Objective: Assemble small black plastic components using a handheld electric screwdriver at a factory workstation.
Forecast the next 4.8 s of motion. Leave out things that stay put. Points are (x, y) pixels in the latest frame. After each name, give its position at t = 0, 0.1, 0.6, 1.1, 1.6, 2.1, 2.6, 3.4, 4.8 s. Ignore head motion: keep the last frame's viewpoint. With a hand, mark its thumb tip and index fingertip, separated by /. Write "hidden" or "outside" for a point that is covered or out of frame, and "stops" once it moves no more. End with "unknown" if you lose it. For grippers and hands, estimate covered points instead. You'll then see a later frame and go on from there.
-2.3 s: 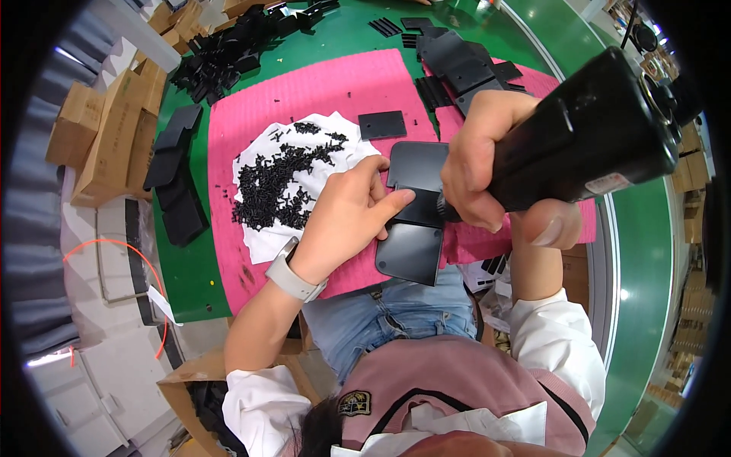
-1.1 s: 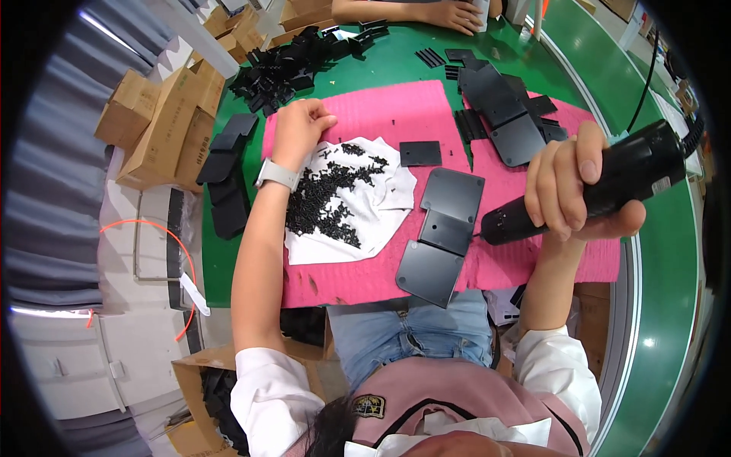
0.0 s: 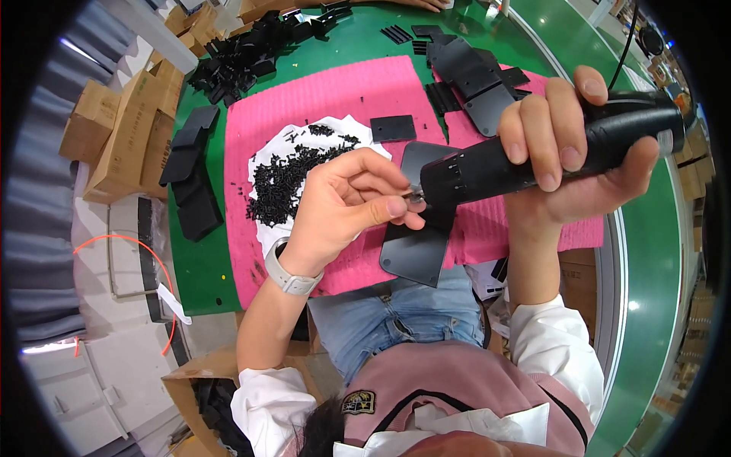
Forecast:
black electric screwdriver: (548, 151) (551, 131) (493, 102) (483, 89) (533, 124) (524, 158) (524, 158) (524, 158) (573, 103)
black three-panel plastic assembly: (423, 219) (423, 219) (426, 220) (426, 215) (431, 212) (415, 256) (297, 301) hidden hidden
black three-panel plastic assembly: (473, 78) (473, 78) (473, 78) (473, 78) (473, 78) (473, 78) (473, 78) (446, 72) (445, 212)
left hand: (410, 202)/(405, 180) (409, 195)/(394, 166) (410, 203)/(404, 186) (408, 199)/(402, 181) (425, 235)/(403, 180) (390, 283)/(386, 257) (270, 309)/(275, 286) (169, 331)/(168, 326) (435, 158)/(436, 144)
right hand: (658, 160)/(589, 75) (648, 140)/(552, 63) (483, 154)/(442, 107) (405, 200)/(409, 150) (521, 99)/(517, 79) (423, 276)/(405, 227) (376, 329)/(356, 288) (430, 94)/(462, 18) (624, 80)/(568, 25)

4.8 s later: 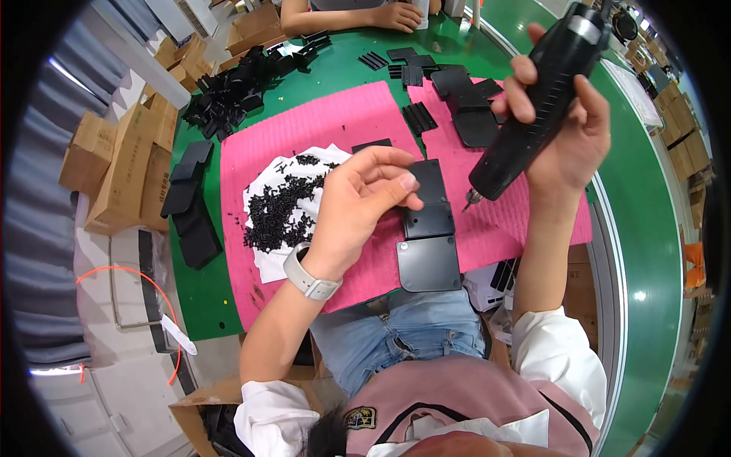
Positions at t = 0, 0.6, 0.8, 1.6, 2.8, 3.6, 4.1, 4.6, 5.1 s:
black electric screwdriver: (535, 105) (546, 149) (543, 152) (544, 139) (579, 179) (584, 179) (546, 170) (526, 125) (505, 121)
left hand: (411, 177)/(412, 163) (412, 210)/(414, 196) (415, 216)/(415, 197) (415, 221)/(397, 208) (403, 210)/(380, 213) (400, 186)/(397, 192) (401, 234)/(398, 226) (398, 216)/(389, 204) (411, 221)/(405, 207)
right hand: (580, 72)/(523, 29) (628, 139)/(573, 72) (616, 140)/(561, 75) (500, 172)/(491, 121) (555, 234)/(538, 142) (654, 205)/(621, 112) (604, 185)/(553, 98) (516, 139)/(467, 84) (463, 157)/(439, 96)

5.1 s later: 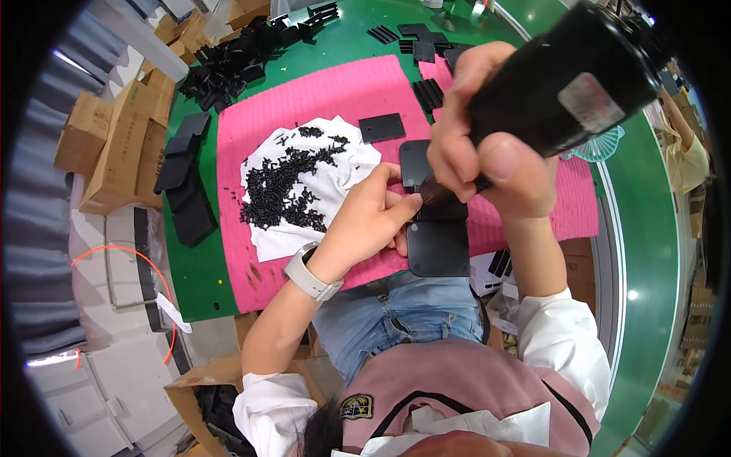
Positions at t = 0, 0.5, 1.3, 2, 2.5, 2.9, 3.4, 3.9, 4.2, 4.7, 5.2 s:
black electric screwdriver: (543, 103) (563, 125) (570, 152) (532, 125) (541, 104) (522, 92) (518, 130) (511, 144) (484, 200) (459, 173) (471, 237)
left hand: (418, 201)/(411, 187) (423, 214)/(427, 196) (418, 217)/(412, 211) (436, 238)/(421, 225) (418, 195)/(405, 184) (419, 204)/(408, 194) (419, 206)/(406, 196) (419, 202)/(407, 196) (424, 200)/(410, 189) (427, 203)/(402, 198) (425, 200)/(404, 196)
right hand: (496, 136)/(465, 69) (627, 140)/(556, 45) (601, 178)/(541, 83) (596, 78)/(517, 36) (525, 119)/(471, 56) (466, 133)/(448, 79) (448, 272)/(416, 166) (528, 265)/(434, 159) (545, 198)/(465, 199) (522, 226)/(456, 119) (485, 321)/(416, 243)

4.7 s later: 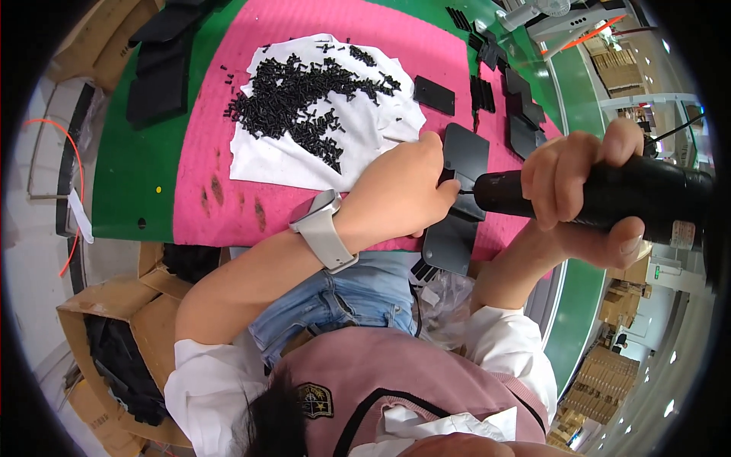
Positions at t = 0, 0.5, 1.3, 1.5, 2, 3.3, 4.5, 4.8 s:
black electric screwdriver: (600, 199) (601, 255) (606, 211) (609, 217) (614, 216) (668, 210) (635, 192) (644, 190)
left hand: (450, 189)/(424, 172) (449, 185)/(424, 170) (478, 207)/(481, 189) (483, 209)/(480, 198) (438, 60)/(418, 67) (449, 150)/(450, 141) (451, 164)/(445, 134) (455, 185)/(438, 155)
right hand: (640, 262)/(614, 161) (559, 328)/(555, 240) (651, 268)/(654, 208) (652, 268)/(656, 215) (652, 258)/(661, 209) (675, 267)/(662, 123) (664, 236)/(653, 158) (652, 229)/(625, 136)

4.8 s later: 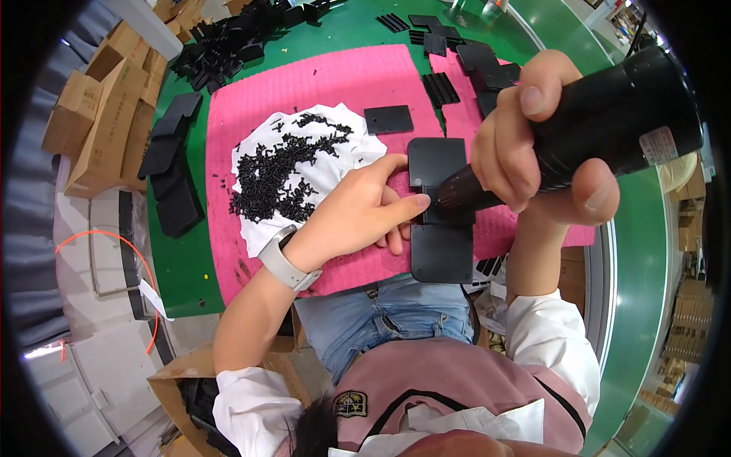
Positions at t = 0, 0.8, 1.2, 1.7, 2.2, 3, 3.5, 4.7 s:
black electric screwdriver: (577, 135) (565, 140) (580, 153) (521, 129) (513, 119) (526, 121) (545, 120) (543, 103)
black three-panel plastic assembly: (487, 78) (487, 78) (487, 78) (487, 78) (487, 78) (487, 78) (501, 98) (434, 175)
left hand: (427, 201)/(414, 174) (429, 213)/(409, 186) (440, 215)/(414, 189) (203, 393)/(201, 406) (198, 371)/(197, 375) (397, 114)/(394, 85) (499, 87)/(470, 91) (278, 138)/(272, 136)
right hand: (607, 188)/(521, 76) (508, 232)/(499, 155) (629, 143)/(585, 77) (496, 88)/(506, 93) (492, 96)/(497, 91) (520, 104)/(547, 88) (539, 105)/(546, 86) (551, 121)/(499, 56)

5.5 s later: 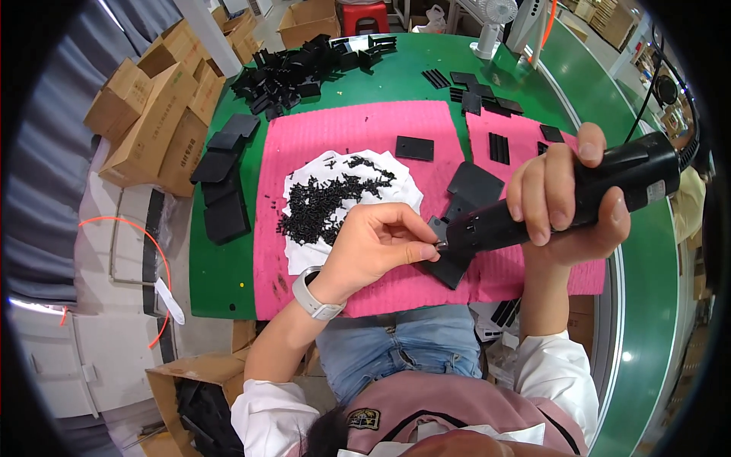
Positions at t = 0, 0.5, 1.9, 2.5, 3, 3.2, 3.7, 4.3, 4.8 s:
black electric screwdriver: (565, 197) (600, 183) (594, 204) (574, 208) (572, 207) (578, 211) (569, 203) (555, 137) (536, 126)
left hand: (430, 246)/(430, 239) (430, 214)/(415, 198) (448, 205)/(433, 181) (328, 185)/(323, 185) (410, 218)/(406, 228) (447, 247)/(452, 242) (440, 243)/(439, 229) (449, 208)/(442, 190) (450, 211)/(444, 196)
right hand: (627, 202)/(594, 148) (619, 201)/(590, 144) (599, 223)/(585, 171) (594, 229)/(577, 174) (642, 213)/(614, 159) (659, 222)/(631, 165) (655, 188)/(622, 135) (535, 134)/(511, 110) (490, 149)/(480, 131)

